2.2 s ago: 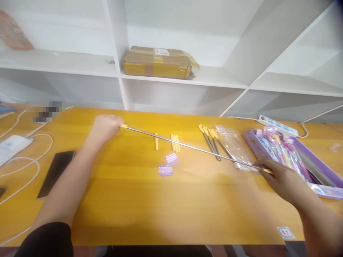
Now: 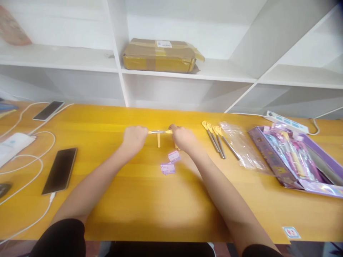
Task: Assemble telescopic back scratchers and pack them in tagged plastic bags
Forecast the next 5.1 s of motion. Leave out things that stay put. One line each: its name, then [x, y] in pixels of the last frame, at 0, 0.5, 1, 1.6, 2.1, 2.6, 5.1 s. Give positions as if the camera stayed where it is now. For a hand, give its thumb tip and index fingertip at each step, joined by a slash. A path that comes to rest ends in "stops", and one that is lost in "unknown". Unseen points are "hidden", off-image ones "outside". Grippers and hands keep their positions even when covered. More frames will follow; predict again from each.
telescopic back scratcher with yellow claw and handle: [158, 132] [171, 124] [199, 139] [206, 139] [201, 135] [161, 134] [177, 132]
left hand: [139, 134]/[141, 137] [122, 121]/[124, 125] [123, 124]/[125, 128] [122, 125]/[123, 129] [123, 125]/[124, 129] [146, 140]/[149, 142] [174, 154]/[174, 152]
right hand: [177, 134]/[172, 129] [231, 135]/[228, 131] [275, 160]/[277, 155] [297, 161]/[297, 156] [287, 157]/[286, 156] [183, 138]/[182, 137] [179, 130]/[179, 131]

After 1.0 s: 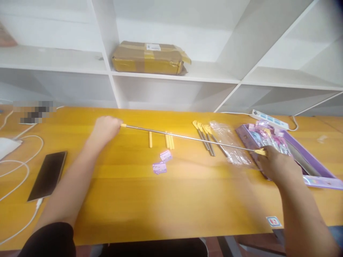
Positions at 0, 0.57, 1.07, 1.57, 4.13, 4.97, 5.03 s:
telescopic back scratcher with yellow claw and handle: [189, 138] [194, 138] [190, 135] [152, 134] [166, 132] [185, 132] [175, 141]
clear plastic bag: hidden hidden hidden hidden [154, 122] [123, 116] [123, 117]
left hand: [114, 126]/[116, 130] [112, 126]/[115, 131] [114, 126]/[115, 130] [138, 141]/[141, 143] [165, 153]/[164, 151] [146, 133]/[145, 136] [145, 132]/[144, 135]
right hand: [258, 155]/[260, 150] [275, 156]/[276, 150] [267, 152]/[267, 151] [174, 137]/[173, 137] [168, 130]/[168, 131] [185, 133]/[180, 136] [180, 142]/[175, 143]

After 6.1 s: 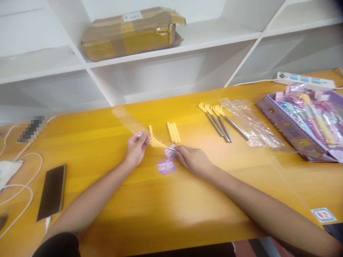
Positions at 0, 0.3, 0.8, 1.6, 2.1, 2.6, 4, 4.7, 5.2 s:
telescopic back scratcher with yellow claw and handle: [171, 148] [172, 148] [174, 147] [170, 149] [158, 138] [154, 139] [150, 139] [151, 137] [147, 135]
clear plastic bag: [135, 128] [137, 128] [136, 132] [133, 130] [131, 128] [136, 132] [144, 133] stops
left hand: [146, 133]/[145, 138] [148, 134]/[146, 138] [153, 138]/[151, 136] [163, 147]/[161, 144] [151, 134]/[149, 135] [157, 140]/[156, 138] [169, 153]/[167, 151] [171, 155]/[168, 153] [164, 150]/[162, 148]
right hand: [177, 153]/[174, 150] [178, 153]/[175, 149] [180, 151]/[176, 148] [179, 154]/[178, 138] [182, 148]/[177, 149] [178, 152]/[173, 150] [177, 159]/[176, 157] [175, 160]/[175, 159] [176, 164]/[176, 151]

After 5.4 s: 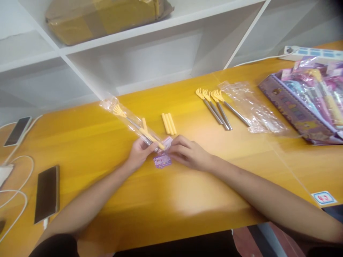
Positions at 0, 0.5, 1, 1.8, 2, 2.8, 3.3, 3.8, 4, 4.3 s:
telescopic back scratcher with yellow claw and handle: [139, 128] [143, 130] [145, 128] [146, 128] [146, 127] [150, 131] [151, 132] [151, 134] stops
clear plastic bag: [137, 126] [140, 125] [142, 123] [143, 123] [142, 121] [147, 124] [147, 125] [148, 127] stops
left hand: [157, 143]/[156, 141] [160, 146]/[158, 142] [165, 150]/[164, 146] [167, 157]/[166, 144] [167, 156]/[167, 143] [170, 162]/[169, 150] [170, 161]/[167, 155] stops
right hand: [171, 157]/[167, 152] [174, 155]/[170, 156] [170, 153]/[168, 153] [168, 152]/[170, 145] [168, 152]/[173, 155] [167, 157]/[176, 161] [169, 154]/[171, 163] stops

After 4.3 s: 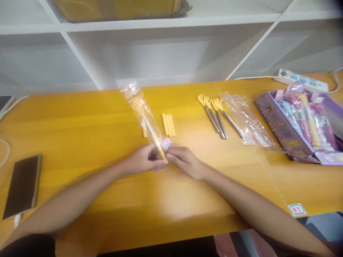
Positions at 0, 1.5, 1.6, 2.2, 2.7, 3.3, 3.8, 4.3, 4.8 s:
telescopic back scratcher with yellow claw and handle: [152, 133] [161, 178] [159, 181] [160, 188] [160, 188] [159, 194] [159, 196] [165, 199] [168, 204]
clear plastic bag: [148, 126] [161, 178] [159, 181] [160, 188] [160, 188] [159, 194] [159, 196] [165, 197] [167, 200]
purple paper tag: hidden hidden hidden hidden hidden [167, 159] [171, 146] [169, 142] [165, 150]
left hand: [166, 163]/[165, 156] [155, 142]/[154, 132] [154, 140]/[154, 130] [155, 141]/[154, 140] [154, 145]/[154, 139] [150, 136]/[149, 136] [150, 137]/[152, 137] [155, 144]/[165, 143] [153, 142]/[168, 141]
right hand: [167, 156]/[166, 164] [159, 173]/[158, 173] [156, 178]/[159, 179] [166, 160]/[162, 150] [163, 170]/[162, 159] [164, 165]/[168, 160] [171, 146]/[171, 149] [175, 143]/[173, 142] [174, 147]/[167, 145]

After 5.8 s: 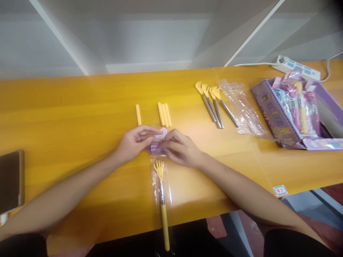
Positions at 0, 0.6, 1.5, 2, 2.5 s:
purple paper tag: [158, 148] [159, 148] [163, 146] [164, 148] [162, 145]
left hand: [156, 140]/[158, 133] [155, 139]/[157, 133] [157, 147]/[164, 143] [159, 150]/[165, 142] [158, 145]/[160, 134]
right hand: [166, 149]/[159, 148] [168, 144]/[162, 136] [169, 138]/[169, 134] [171, 137]/[169, 134] [171, 141]/[167, 138]

